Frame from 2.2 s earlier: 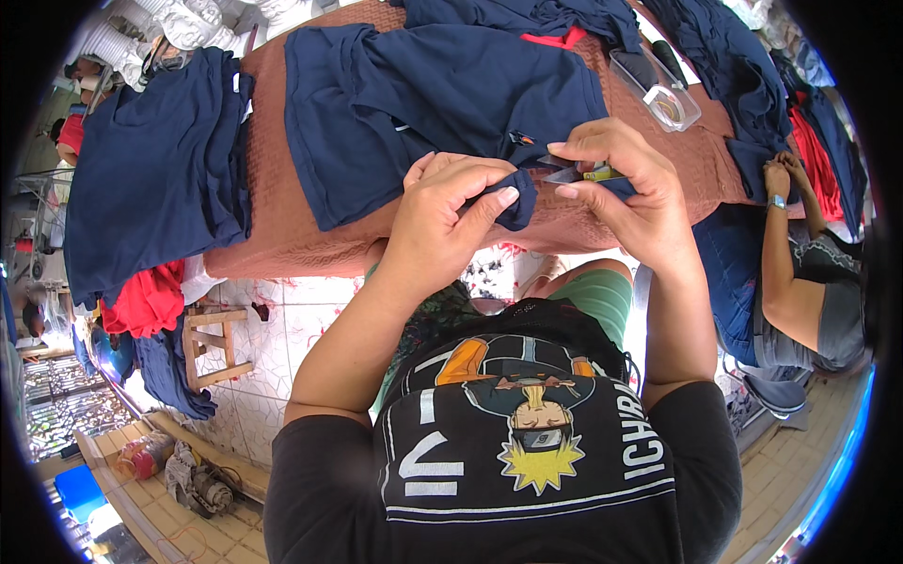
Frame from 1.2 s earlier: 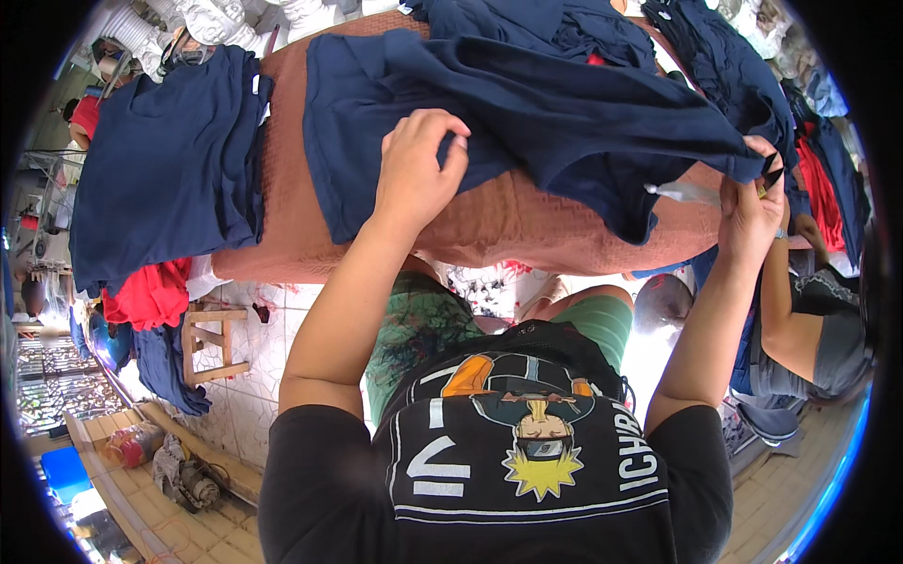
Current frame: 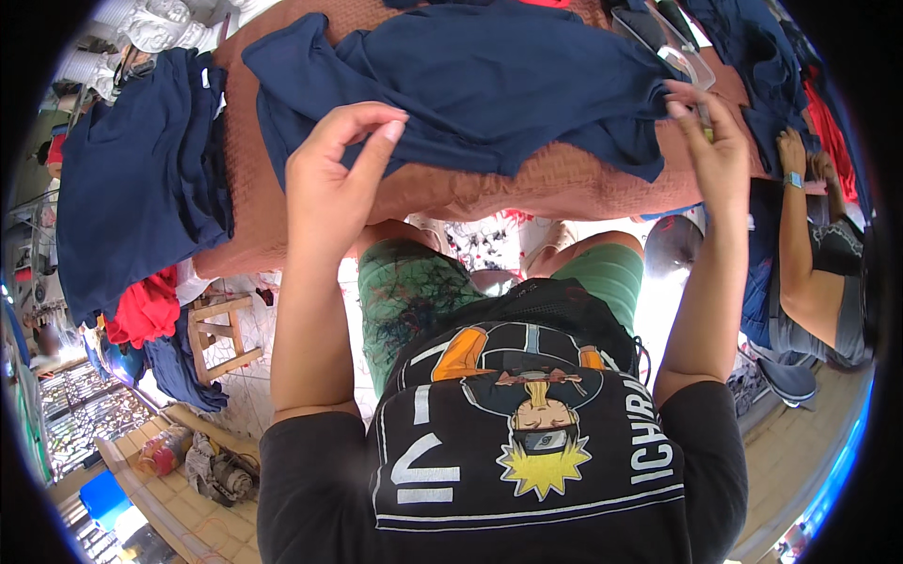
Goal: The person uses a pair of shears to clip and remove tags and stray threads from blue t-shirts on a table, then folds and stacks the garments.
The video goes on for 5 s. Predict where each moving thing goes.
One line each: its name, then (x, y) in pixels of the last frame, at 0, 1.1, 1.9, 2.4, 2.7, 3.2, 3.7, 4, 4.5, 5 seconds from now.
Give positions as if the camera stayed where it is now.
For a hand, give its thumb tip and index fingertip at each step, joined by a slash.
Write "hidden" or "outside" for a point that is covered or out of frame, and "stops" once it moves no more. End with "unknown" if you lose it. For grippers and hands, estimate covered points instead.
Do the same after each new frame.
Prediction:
yellow-handled thread snips: (703, 117) (555, 166) (554, 158) (546, 168) (538, 165) (549, 165) (550, 143) (557, 128) (563, 101) (563, 117)
navy t-shirt with logo: (466, 92) (456, 103) (460, 97) (455, 97) (453, 95) (456, 96) (455, 91) (454, 76) (450, 86) (448, 83)
left hand: (395, 126)/(397, 117) (495, 162)/(492, 152) (508, 162)/(506, 156) (509, 158)/(509, 152) (510, 156)/(507, 153) (503, 210)/(478, 183) (531, 186)/(493, 145) (503, 124)/(487, 99) (501, 153)/(504, 130) (486, 129)/(497, 125)
right hand: (672, 104)/(670, 82) (531, 173)/(532, 157) (540, 169)/(544, 141) (542, 177)/(542, 161) (534, 173)/(535, 157) (545, 176)/(528, 141) (528, 146)/(530, 131) (523, 120)/(526, 108) (528, 101)/(524, 99) (536, 114)/(545, 95)

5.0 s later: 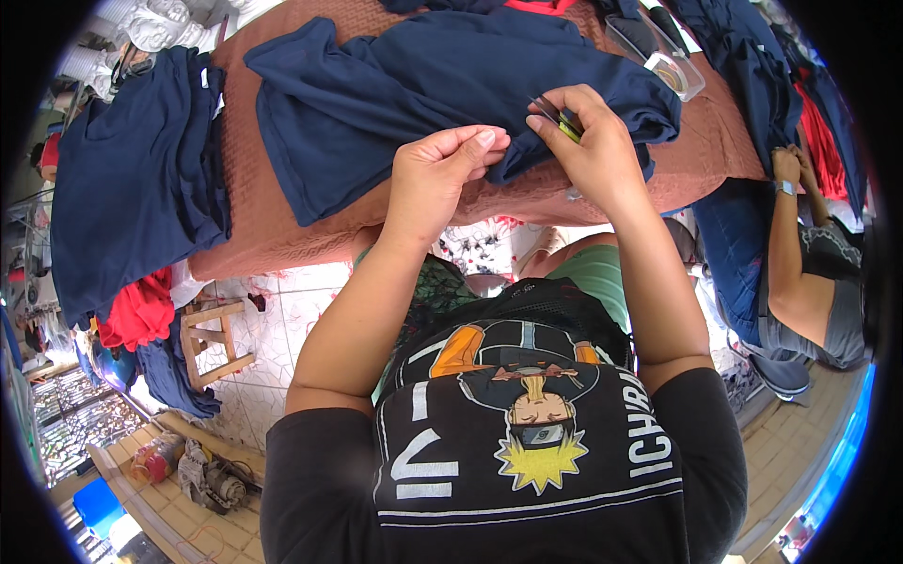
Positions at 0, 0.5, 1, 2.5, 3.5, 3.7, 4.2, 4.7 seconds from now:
yellow-handled thread snips: (560, 121) (543, 153) (583, 133) (595, 185) (538, 176) (535, 182) (568, 175) (582, 187)
navy t-shirt with logo: (451, 87) (458, 86) (460, 98) (461, 93) (463, 94) (463, 94) (469, 92) (472, 99)
left hand: (487, 133)/(496, 129) (471, 126)/(486, 128) (409, 211)/(438, 189) (487, 163)/(492, 163) (486, 173)/(496, 165) (502, 186)/(496, 169) (505, 175)/(509, 140) (523, 195)/(520, 190)
right hand: (534, 118)/(543, 100) (526, 160)/(534, 135) (562, 140)/(570, 115) (572, 193)/(562, 175) (499, 178)/(497, 163) (500, 182)/(500, 177) (532, 179)/(531, 182) (561, 193)/(554, 170)

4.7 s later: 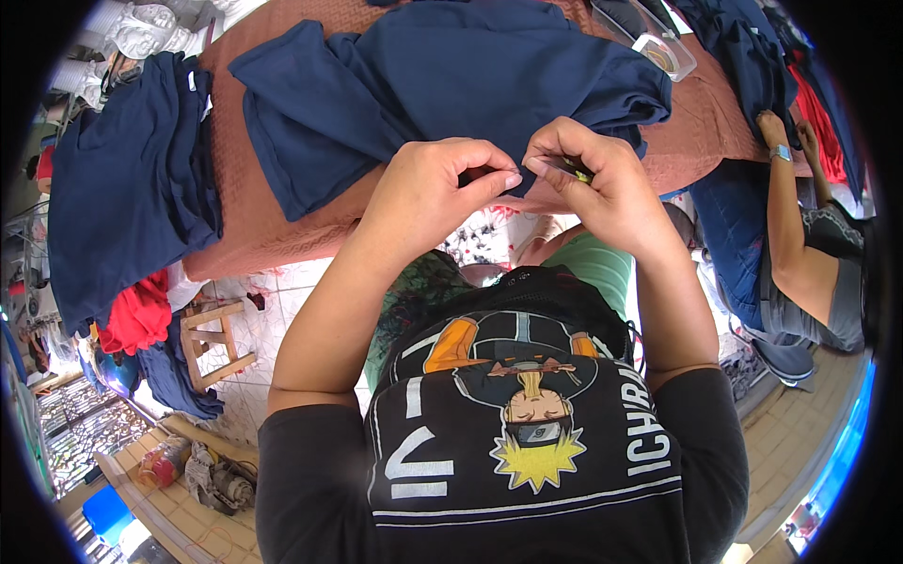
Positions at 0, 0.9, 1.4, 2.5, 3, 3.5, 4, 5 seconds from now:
yellow-handled thread snips: (569, 168) (555, 163) (552, 164) (516, 211) (516, 209) (527, 201) (543, 143) (525, 133)
navy t-shirt with logo: (451, 85) (439, 89) (436, 106) (436, 106) (436, 106) (436, 106) (439, 90) (429, 72)
left hand: (508, 179)/(506, 174) (464, 170)/(471, 168) (465, 235)/(460, 224) (487, 242)/(491, 238) (486, 242)/(488, 237) (472, 228)/(472, 224) (456, 123)/(463, 128) (462, 109)/(465, 108)
right hand: (547, 175)/(539, 151) (543, 175)/(546, 153) (537, 184)/(534, 147) (511, 221)/(506, 200) (509, 222)/(505, 202) (516, 208)/(507, 176) (510, 153)/(511, 151) (516, 151)/(515, 121)

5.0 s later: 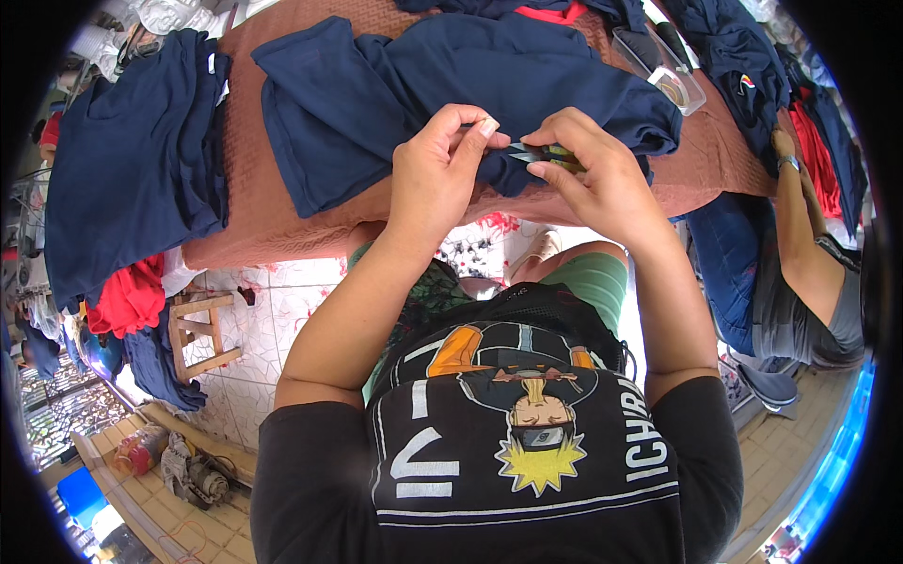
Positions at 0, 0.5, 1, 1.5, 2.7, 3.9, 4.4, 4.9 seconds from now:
yellow-handled thread snips: (546, 154) (536, 162) (615, 127) (665, 126) (580, 121) (615, 86) (597, 115) (641, 115)
navy t-shirt with logo: (463, 85) (461, 87) (461, 111) (461, 111) (465, 99) (448, 104) (450, 107) (433, 119)
left hand: (488, 124)/(490, 123) (488, 126)/(491, 124) (409, 202)/(420, 215) (414, 211)/(417, 193) (506, 176)/(494, 156) (495, 170)/(520, 138) (535, 183)/(530, 176) (250, 118)/(234, 115)
right hand: (536, 171)/(538, 142) (525, 171)/(524, 151) (604, 142)/(605, 111) (646, 134)/(646, 107) (551, 129)/(546, 123) (577, 82)/(572, 71) (557, 112)/(556, 101) (732, 489)/(728, 489)

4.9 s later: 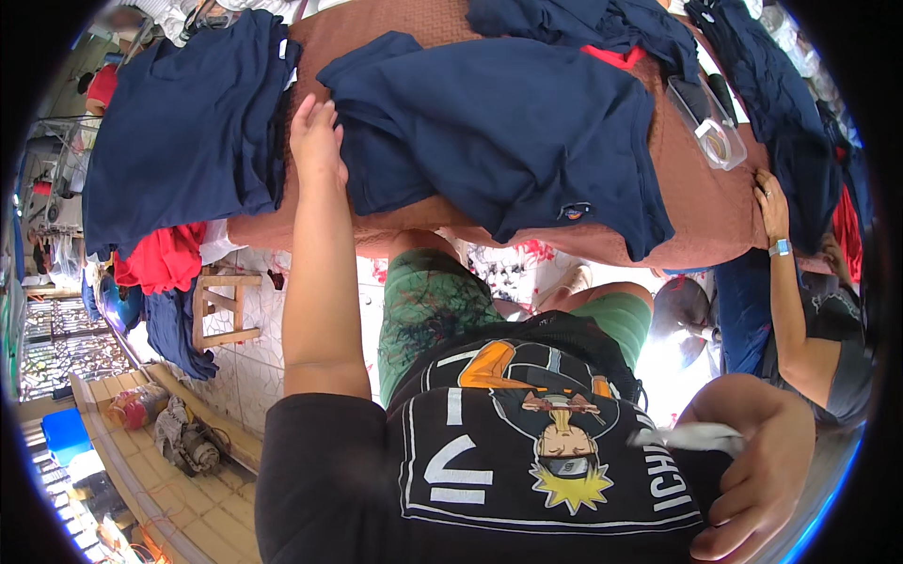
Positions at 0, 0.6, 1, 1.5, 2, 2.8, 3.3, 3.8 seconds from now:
yellow-handled thread snips: (694, 171) (744, 184) (664, 217) (759, 181) (822, 171) hidden (673, 136) (788, 89)
navy t-shirt with logo: (494, 134) (494, 134) (513, 129) (530, 118) (536, 33) (513, 162) (484, 90) (504, 27)
left hand: (326, 101)/(310, 95) outside (462, 191)/(434, 170) (423, 105)/(442, 97) (242, 2)/outside (144, 34)/(173, 15) (351, 101)/(362, 100) outside
right hand: (719, 531)/(715, 530) (709, 181)/(701, 170) (649, 231)/(664, 219) (759, 153)/(747, 145) (818, 139)/(806, 97) unknown

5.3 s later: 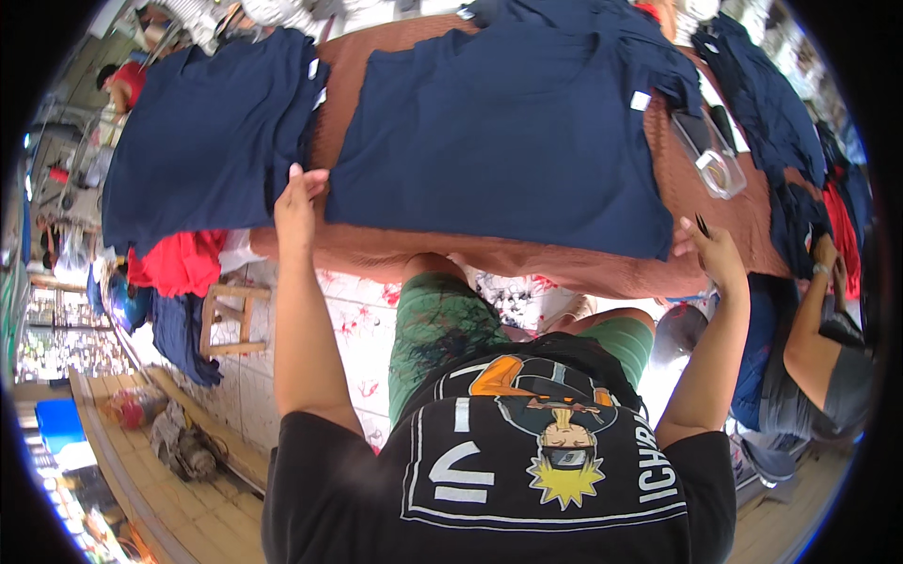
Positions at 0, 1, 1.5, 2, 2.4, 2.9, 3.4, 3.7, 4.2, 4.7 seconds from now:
yellow-handled thread snips: (703, 228) (781, 157) (338, 104) (629, 180) (631, 196) (636, 194) (640, 194) stops
navy t-shirt with logo: (497, 148) (504, 132) (202, 96) (212, 129) stops
navy t-shirt: (621, 31) (621, 31) (621, 31) (621, 31) (604, 35) (625, 19) (597, 61) (590, 57) (607, 52) (628, 30)
left hand: (294, 164)/(322, 172) (304, 11)/(318, 11) (76, 186)/(72, 187) (289, 22)/(298, 18) (501, 44)/(480, 39) outside (528, 114)/(504, 91) (517, 78)/(507, 64) (517, 15)/(499, 7) outside
right hand: (685, 218)/(684, 239) (809, 118)/(788, 94) (311, 127)/(322, 116) (614, 175)/(618, 171) (623, 185)/(624, 186) (624, 182)/(622, 182) (627, 182)/(625, 182) stops

